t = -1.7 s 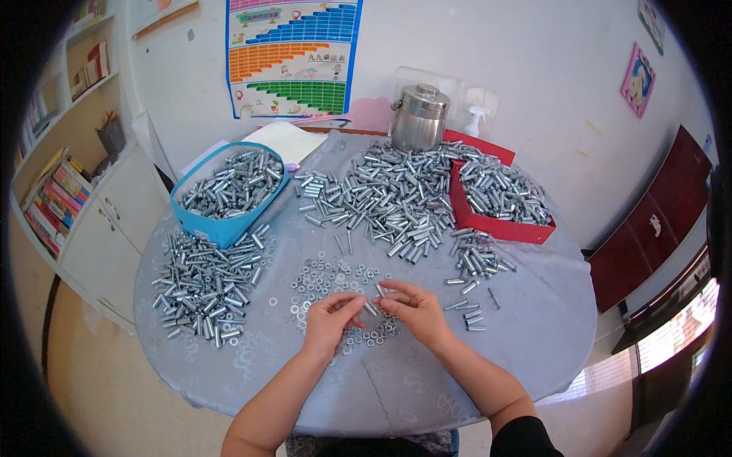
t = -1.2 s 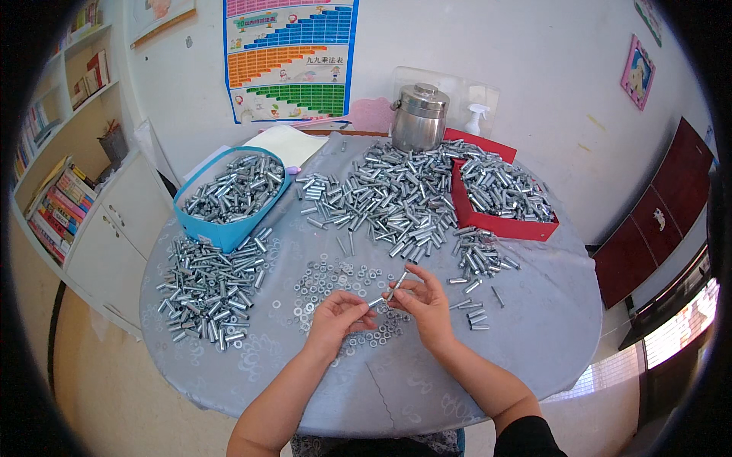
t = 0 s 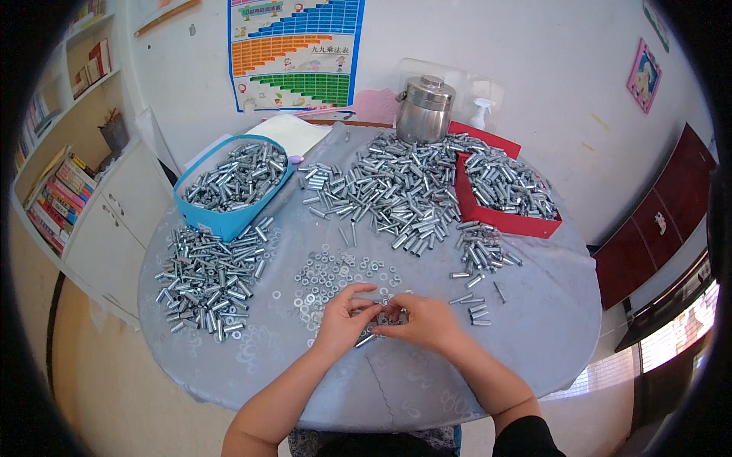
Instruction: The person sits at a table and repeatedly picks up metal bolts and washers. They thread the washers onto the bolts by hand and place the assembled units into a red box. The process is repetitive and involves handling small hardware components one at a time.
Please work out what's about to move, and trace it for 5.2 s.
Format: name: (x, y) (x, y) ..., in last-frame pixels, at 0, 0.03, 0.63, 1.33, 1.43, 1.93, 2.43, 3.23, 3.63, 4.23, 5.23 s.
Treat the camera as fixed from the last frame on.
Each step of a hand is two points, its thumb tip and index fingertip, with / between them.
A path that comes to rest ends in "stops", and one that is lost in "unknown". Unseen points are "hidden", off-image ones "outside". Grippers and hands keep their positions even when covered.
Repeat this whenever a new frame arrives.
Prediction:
silver metal sleeve: (365, 340) (365, 340) (364, 328) (374, 313) (373, 313) (353, 299) (363, 295) (363, 287) (366, 289) stops
silver threaded bolt: (385, 306) (386, 304) (400, 283) (386, 295) (380, 304) (359, 299) (368, 298) (369, 286) (371, 289) stops
flat metal washer: hidden hidden hidden hidden hidden (408, 292) (387, 298) (382, 289) stops
left hand: (378, 308)/(374, 289) (378, 308)/(373, 289) (381, 340)/(364, 326) (380, 323)/(371, 316) (380, 322)/(371, 314) (368, 303)/(362, 294) (352, 288)/(350, 285) (350, 286)/(350, 288) (352, 289)/(353, 289) stops
right hand: (386, 327)/(394, 312) (384, 327)/(392, 309) (396, 293)/(402, 270) (387, 306)/(388, 284) (385, 309)/(382, 293) (414, 294)/(416, 285) (393, 301)/(394, 296) (391, 300)/(390, 288) (391, 304)/(393, 296) (393, 300)/(395, 293) (402, 296)/(400, 285)

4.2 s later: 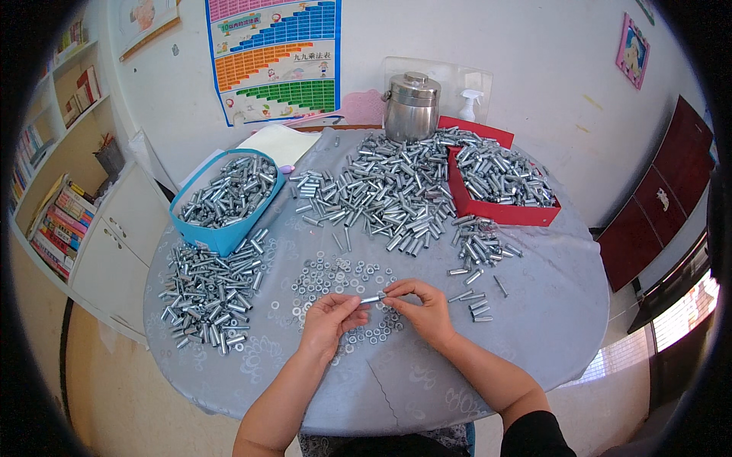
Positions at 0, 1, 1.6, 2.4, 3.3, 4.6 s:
silver metal sleeve: (369, 299) (368, 296) (374, 305) (363, 298) (451, 248) hidden
silver threaded bolt: (373, 298) (372, 295) (377, 305) (368, 297) (451, 248) hidden
small hex nut: hidden (394, 288) (388, 304) (378, 298) hidden hidden
right hand: (389, 303)/(391, 296) (399, 298)/(396, 287) (393, 305)/(393, 301) (395, 293)/(386, 294) (449, 250)/(451, 246) (469, 303)/(466, 295)

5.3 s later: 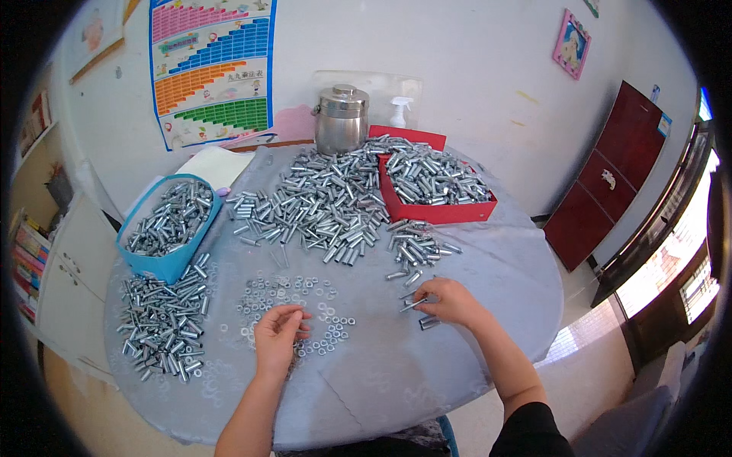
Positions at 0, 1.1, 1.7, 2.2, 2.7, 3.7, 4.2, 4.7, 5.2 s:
silver metal sleeve: (419, 300) (305, 318) (291, 313) (295, 313) (296, 310) (300, 307) (305, 310) (307, 312) (300, 310)
silver threaded bolt: (413, 305) (311, 310) (292, 310) (294, 314) (299, 312) (301, 306) (306, 309) (308, 310) (301, 308)
flat metal washer: hidden hidden (329, 309) (332, 313) (316, 313) (310, 305) (316, 308) (317, 309) (310, 307)
left hand: (300, 315)/(302, 309) (315, 325)/(310, 314) (308, 319)/(303, 309) (296, 311)/(290, 296) (286, 307)/(284, 304) (287, 309)/(289, 309) (292, 311)/(293, 313) (293, 310)/(298, 314) (288, 308)/(294, 309)
right hand: (420, 308)/(419, 299) (330, 309)/(322, 300) (338, 309)/(338, 301) (335, 313)/(335, 302) (322, 314)/(325, 304) (330, 321)/(335, 313) (326, 303)/(324, 301) (327, 299)/(321, 297) (358, 325)/(357, 315)

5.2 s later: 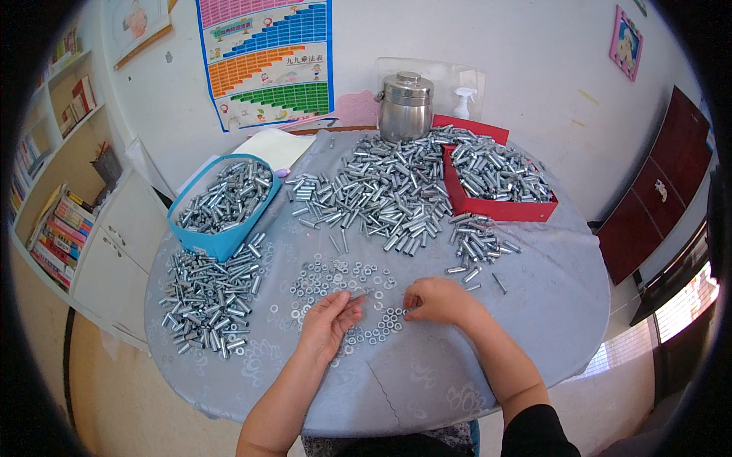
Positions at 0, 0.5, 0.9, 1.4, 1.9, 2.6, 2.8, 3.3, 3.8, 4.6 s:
silver metal sleeve: (357, 297) (362, 298) (368, 300) (360, 294) (359, 295) (488, 229) (506, 229) hidden hidden hidden
silver threaded bolt: (361, 296) (368, 297) (371, 299) (365, 293) (363, 295) (488, 229) (506, 229) hidden hidden hidden
small hex nut: (405, 313) (384, 294) (382, 297) (377, 293) (373, 294) hidden hidden hidden hidden hidden
silver metal sleeve: (483, 319) (483, 319) (483, 319) (483, 319) (483, 319) (483, 319) (483, 319) (483, 319) (484, 319) (445, 297)
silver threaded bolt: (499, 282) (499, 282) (499, 282) (499, 282) (499, 282) (499, 282) (499, 282) (500, 282) (491, 307) (450, 295)
right hand: (411, 317)/(411, 306) (388, 301)/(386, 286) (389, 292)/(391, 300) (390, 286)/(378, 295) (390, 286)/(384, 298) (484, 234)/(485, 226) (508, 233)/(509, 224) (499, 279)/(506, 276) (490, 321)/(487, 306) (451, 304)/(446, 292)

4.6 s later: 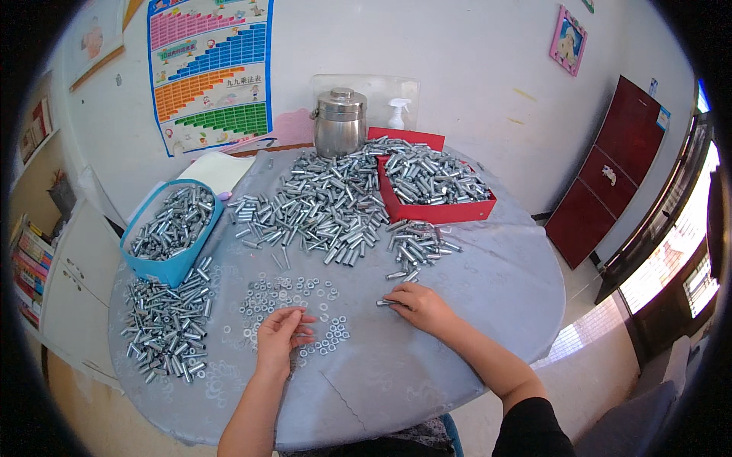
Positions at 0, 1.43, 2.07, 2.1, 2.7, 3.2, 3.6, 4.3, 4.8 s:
silver metal sleeve: (387, 302) (302, 312) (310, 317) (310, 318) (291, 310) (294, 310) (302, 306) stops
silver threaded bolt: (390, 299) (322, 301) (309, 307) (310, 311) (292, 307) (297, 312) (304, 305) stops
flat metal washer: hidden hidden hidden hidden (323, 307) (313, 313) (314, 303) stops
left hand: (297, 313)/(303, 310) (314, 319)/(312, 309) (322, 326)/(316, 316) (321, 325)/(315, 315) (303, 314)/(297, 301) (286, 309)/(285, 301) (290, 309)/(294, 312) stops
right hand: (396, 308)/(390, 298) (333, 309)/(329, 302) (327, 314)/(310, 294) (326, 313)/(309, 291) (333, 310)/(328, 302) (319, 312)/(318, 308) (322, 302)/(318, 295) (332, 321)/(338, 312) (327, 298)/(326, 297)

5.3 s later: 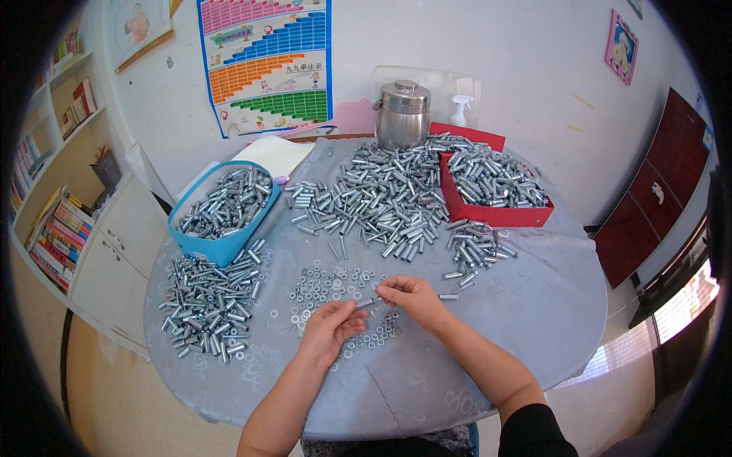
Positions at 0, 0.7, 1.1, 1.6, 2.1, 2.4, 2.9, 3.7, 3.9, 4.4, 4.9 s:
silver metal sleeve: (365, 303) (360, 301) (363, 302) (358, 299) (357, 297) (369, 303) (499, 233) hidden hidden hidden hidden
silver threaded bolt: (369, 302) (365, 300) (367, 299) (362, 298) (360, 296) (373, 302) (499, 233) hidden hidden hidden hidden
small hex nut: hidden (395, 310) (381, 296) (373, 295) (369, 293) hidden hidden hidden hidden hidden hidden
silver metal sleeve: (448, 297) (448, 297) (448, 297) (448, 297) (448, 297) (448, 297) (448, 297) (448, 297) (448, 297) (387, 297) (360, 300)
silver threaded bolt: hidden hidden hidden hidden hidden (465, 286) (465, 286) (458, 285) (449, 280) (393, 296) (370, 288)
right hand: (381, 291)/(376, 291) (399, 314)/(395, 302) (385, 302)/(382, 289) (386, 287)/(381, 300) (389, 285)/(379, 297) (378, 306)/(370, 295) (496, 237)/(500, 232) (461, 290)/(457, 284) (449, 293)/(449, 283) (387, 303)/(386, 291) (374, 295)/(368, 285)

